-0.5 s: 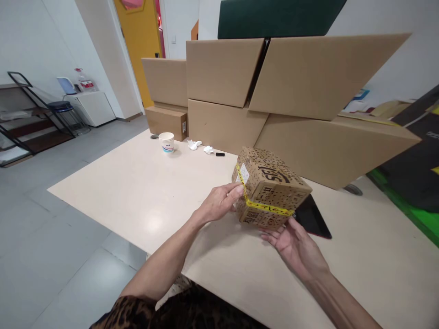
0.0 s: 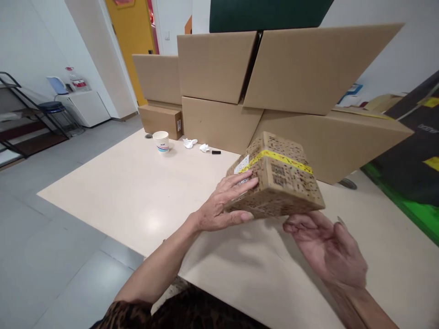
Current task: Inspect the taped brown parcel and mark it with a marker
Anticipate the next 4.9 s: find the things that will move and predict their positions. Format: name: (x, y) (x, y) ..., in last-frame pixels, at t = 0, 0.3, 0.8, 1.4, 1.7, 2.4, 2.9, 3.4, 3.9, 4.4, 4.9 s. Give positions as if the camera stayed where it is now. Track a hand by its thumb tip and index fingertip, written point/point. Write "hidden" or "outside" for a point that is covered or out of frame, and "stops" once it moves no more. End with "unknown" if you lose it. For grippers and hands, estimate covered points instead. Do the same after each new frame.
brown spotted parcel with yellow tape: (276, 178) (271, 192) (260, 178) (271, 186) (251, 183) (256, 192) (255, 201) (276, 209) (280, 198) (264, 198) (271, 187)
left hand: (250, 223)/(259, 178) (249, 209)/(245, 163) (243, 189)/(241, 175) (249, 206)/(252, 172) (279, 257)/(296, 215) (217, 168)/(209, 161) (223, 172)/(220, 172) (228, 178)/(231, 166) (241, 205)/(226, 156) (223, 171)/(215, 159) (232, 177)/(228, 167)
right hand: (337, 220)/(306, 214) (306, 230)/(296, 208) (284, 226)/(282, 201) (324, 220)/(311, 193) (299, 209)/(289, 195) (291, 206)/(284, 197) (303, 209)/(297, 194) (317, 210)/(299, 195) (310, 206)/(301, 199) (316, 213)/(293, 196) (315, 214)/(304, 195)

